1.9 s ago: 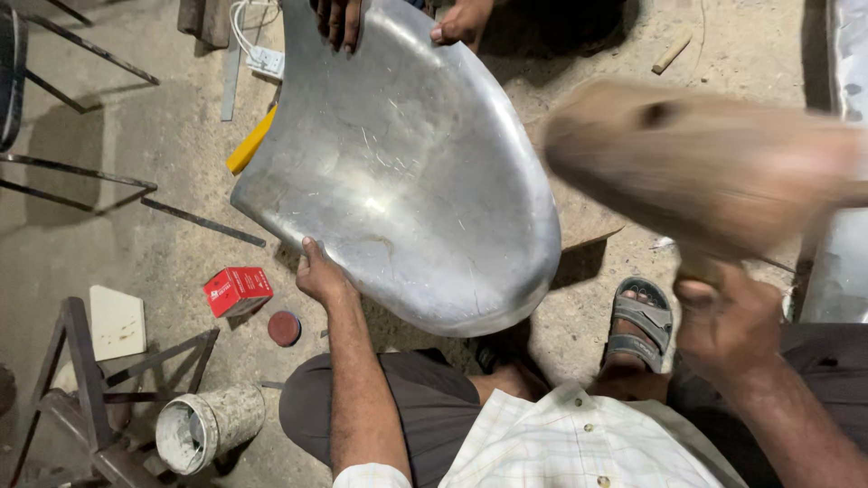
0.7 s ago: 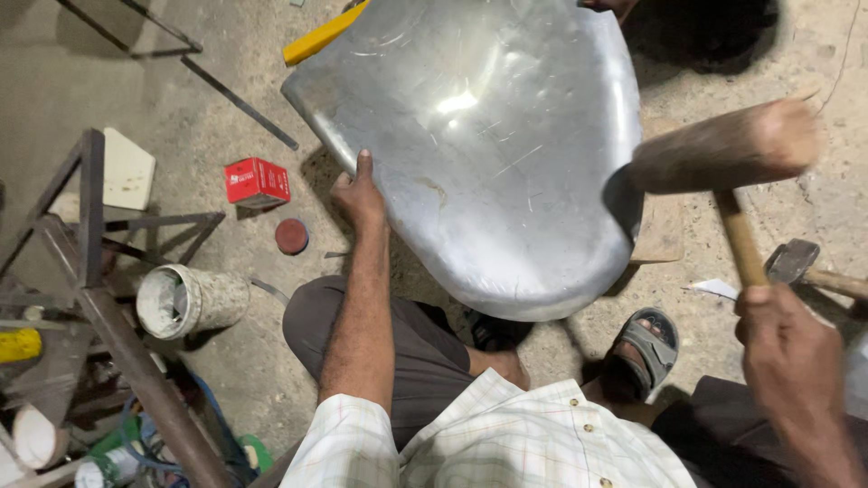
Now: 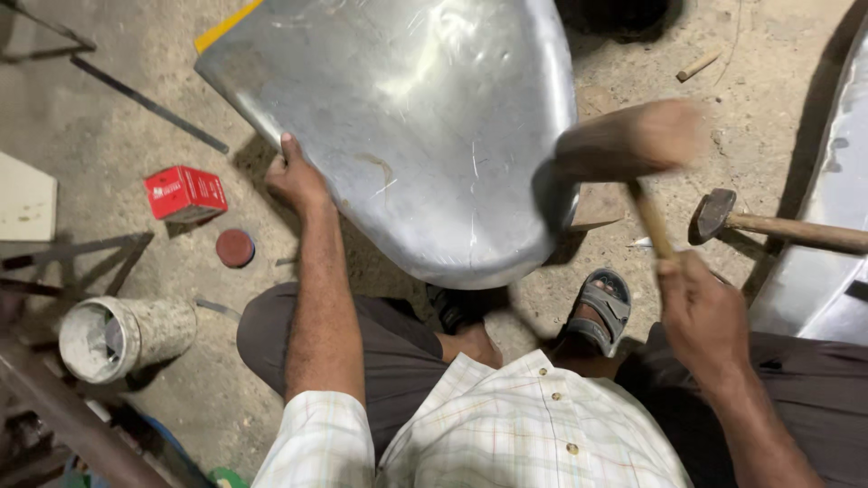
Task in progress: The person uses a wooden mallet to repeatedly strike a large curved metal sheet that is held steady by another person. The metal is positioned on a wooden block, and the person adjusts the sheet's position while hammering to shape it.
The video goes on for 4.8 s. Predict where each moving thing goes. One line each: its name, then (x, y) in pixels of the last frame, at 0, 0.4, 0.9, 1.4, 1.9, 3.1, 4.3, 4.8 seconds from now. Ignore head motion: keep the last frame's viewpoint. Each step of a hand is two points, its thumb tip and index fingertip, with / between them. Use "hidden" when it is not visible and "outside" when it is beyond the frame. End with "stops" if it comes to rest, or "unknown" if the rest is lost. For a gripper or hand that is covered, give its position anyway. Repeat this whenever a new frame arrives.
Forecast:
wooden mallet: (629, 156) (638, 169) (758, 203) (622, 169) (669, 198) (812, 370) (770, 67) (727, 165)
large curved metal sheet: (414, 108) (412, 103) (406, 113) (423, 107) (405, 115) (418, 138) (420, 120) (415, 114)
left hand: (285, 135)/(307, 152) (291, 138)/(309, 155) (291, 135)/(304, 165) (342, 150)/(313, 159) (324, 164)/(286, 159) (324, 167)/(309, 163) (316, 163)/(309, 160) (313, 153)/(310, 154)
right hand: (696, 276)/(688, 291) (684, 288)/(658, 306) (694, 298)/(659, 306) (633, 273)/(620, 288) (673, 309)/(667, 329) (746, 275)/(730, 278) (694, 235)/(721, 235) (686, 252)/(717, 244)

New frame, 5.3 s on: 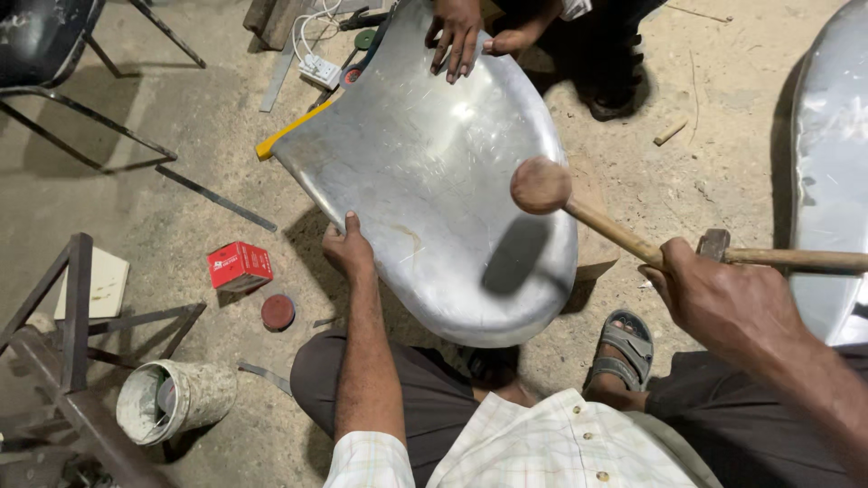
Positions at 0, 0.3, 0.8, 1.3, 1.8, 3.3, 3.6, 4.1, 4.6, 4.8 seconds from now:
wooden mallet: (553, 194) (763, 191) (710, 190) (588, 186) (687, 131) (598, 179) (845, 230) (670, 177) (647, 179) (801, 281)
large curved metal sheet: (437, 176) (440, 185) (436, 193) (424, 199) (416, 205) (435, 207) (434, 216) stops
left hand: (351, 213)/(353, 216) (357, 216)/(354, 225) (353, 218)/(353, 228) (345, 221)/(344, 233) (336, 224)/(332, 237) (358, 229)/(324, 223) (361, 232)/(330, 225) (360, 232)/(344, 233) (351, 230)/(345, 242) (352, 228)/(347, 241)
right hand: (662, 279)/(687, 279) (686, 259)/(700, 264) (688, 261)/(683, 274) (645, 284)/(645, 300) (692, 264)/(668, 278) (685, 269)/(667, 291) (696, 274)/(672, 283) (716, 264)/(674, 289) (687, 282)/(667, 305) (740, 298)/(699, 318)

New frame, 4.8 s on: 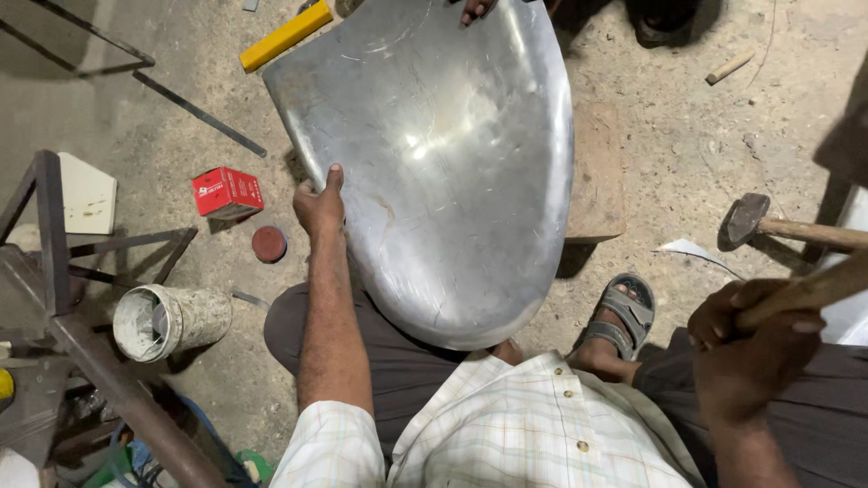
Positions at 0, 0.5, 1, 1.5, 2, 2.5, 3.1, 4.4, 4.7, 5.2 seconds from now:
wooden mallet: (827, 285) (775, 152) (618, 111) (739, 16) (755, 18) (845, 55) (581, 141) (615, 135) (820, 272) (601, 161)
large curved metal sheet: (431, 156) (427, 150) (431, 148) (426, 155) (420, 166) (421, 163) (420, 171) (418, 168) (411, 170) (398, 176)
left hand: (338, 165)/(333, 179) (336, 176)/(309, 191) (349, 179)/(320, 193) (343, 183)/(309, 196) (339, 190)/(307, 199) (334, 193)/(309, 200) (332, 185)/(309, 193) (322, 180)/(308, 190) (316, 187)/(299, 199) (307, 184)/(294, 194)
right hand: (751, 295)/(700, 305) (711, 256)/(711, 265) (723, 217)/(731, 239) (777, 222)/(764, 240) (752, 250)/(741, 261) (777, 280)/(739, 269) (650, 243)/(659, 261) (659, 253)/(639, 274) (696, 291)/(663, 286) (646, 270)/(624, 283)

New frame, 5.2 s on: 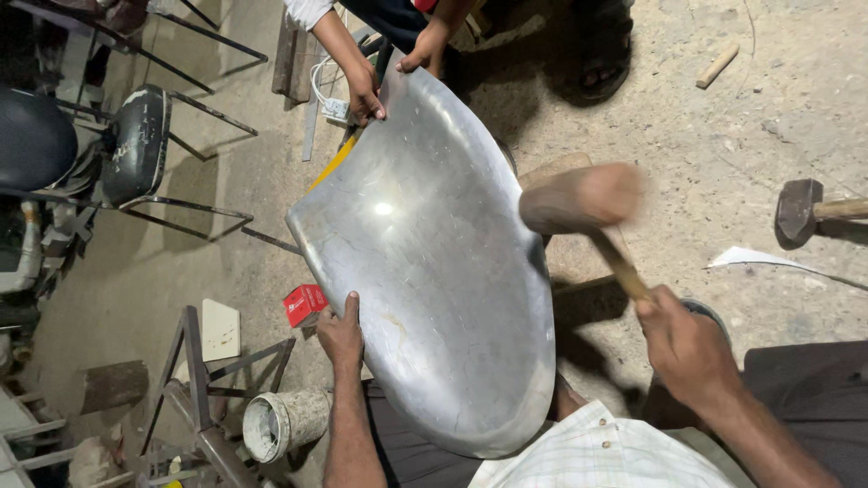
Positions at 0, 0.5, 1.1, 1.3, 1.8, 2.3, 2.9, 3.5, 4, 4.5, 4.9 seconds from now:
wooden mallet: (586, 210) (605, 163) (653, 97) (574, 182) (596, 159) (702, 125) (638, 185) (697, 171) (599, 211) (565, 140) (550, 158)
large curved metal sheet: (427, 264) (431, 252) (436, 251) (435, 250) (427, 236) (428, 235) (426, 240) (430, 238) (435, 237) (426, 228) (427, 233)
left hand: (352, 293)/(347, 302) (352, 291)/(341, 299) (353, 291)/(354, 295) (352, 290)/(356, 295) (338, 273)/(343, 278) (348, 278)/(355, 293) (340, 279)/(348, 283) (342, 275)/(352, 279) (348, 269)/(351, 277) (356, 269)/(350, 279) (359, 269)/(353, 278)
right hand: (665, 306)/(655, 321) (676, 272)/(663, 300) (693, 293)/(702, 292) (665, 279)/(693, 292) (662, 289)/(669, 306) (691, 293)/(671, 305) (666, 291)/(659, 310) (696, 310)/(680, 326) (675, 300)/(668, 323) (678, 244)/(713, 257) (691, 244)/(732, 239)

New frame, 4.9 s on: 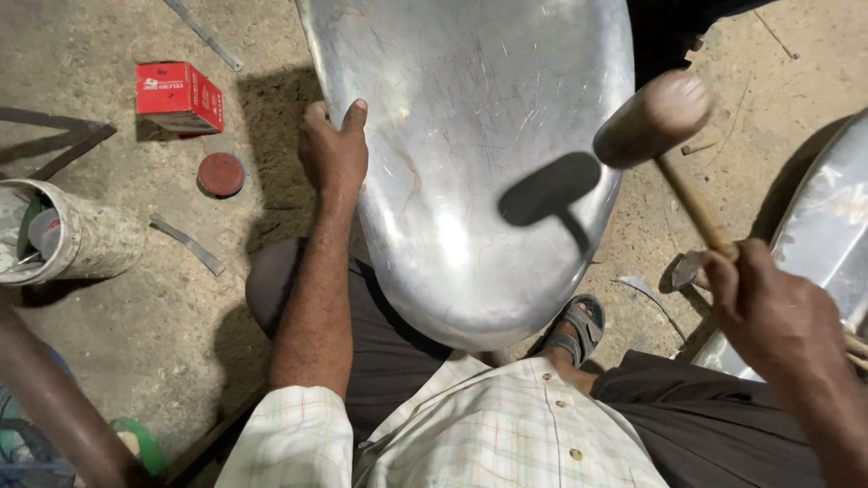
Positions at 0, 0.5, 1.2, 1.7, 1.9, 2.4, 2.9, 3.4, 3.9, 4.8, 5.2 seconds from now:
wooden mallet: (655, 136) (713, 62) (613, 158) (646, 115) (778, 159) (642, 167) (626, 146) (646, 138) (702, 129) (859, 104) (799, 91)
large curved metal sheet: (468, 119) (464, 118) (470, 126) (466, 130) (468, 132) (452, 137) (461, 132) (469, 132) (457, 142) (446, 146) (446, 152)
left hand: (362, 102)/(334, 107) (361, 108)/(340, 117) (361, 113)/(347, 123) (357, 112)/(344, 124) (357, 111)/(342, 125) (360, 114)/(336, 129) (367, 126)/(327, 133) (371, 123)/(320, 116) (364, 133)/(318, 99) (356, 128)/(328, 118) (356, 129)/(333, 116)
right hand: (730, 273)/(746, 282) (764, 268)/(763, 273) (715, 270)/(745, 272) (718, 276)/(731, 281) (732, 276)/(731, 274) (702, 261)/(708, 262) (715, 260)/(732, 264) (713, 261)/(741, 271) outside/(825, 268) (743, 252)/(737, 266) (757, 243)/(773, 245)

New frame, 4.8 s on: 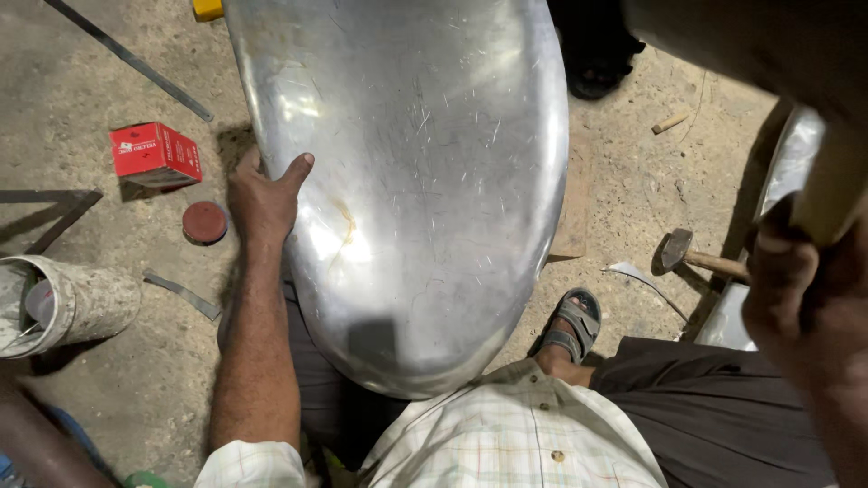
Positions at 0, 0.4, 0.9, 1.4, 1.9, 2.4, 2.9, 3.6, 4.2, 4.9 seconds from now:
wooden mallet: (787, 61) (720, 59) (701, 117) (564, 108) (600, 64) (619, 141) (573, 132) (614, 236) (773, 346) (659, 131)
large curved metal sheet: (404, 163) (404, 169) (414, 170) (410, 175) (411, 176) (414, 174) (427, 163) (407, 176) (401, 184) (399, 183)
left hand: (311, 160)/(284, 155) (310, 161)/(287, 153) (312, 165)/(293, 153) (314, 162)/(290, 151) (310, 165)/(290, 164) (309, 162)/(295, 169) (309, 159)/(303, 194) (315, 164)/(269, 149) (308, 170)/(245, 150) (301, 165)/(265, 174)
right hand: (703, 225)/(704, 239) (708, 215)/(728, 214) (673, 235)/(678, 240) (647, 205)/(679, 212) (658, 214)/(680, 217) (695, 236)/(685, 255) (683, 233)/(703, 240) (612, 327)/(592, 340) (733, 327)/(690, 307) (670, 269)/(637, 281)

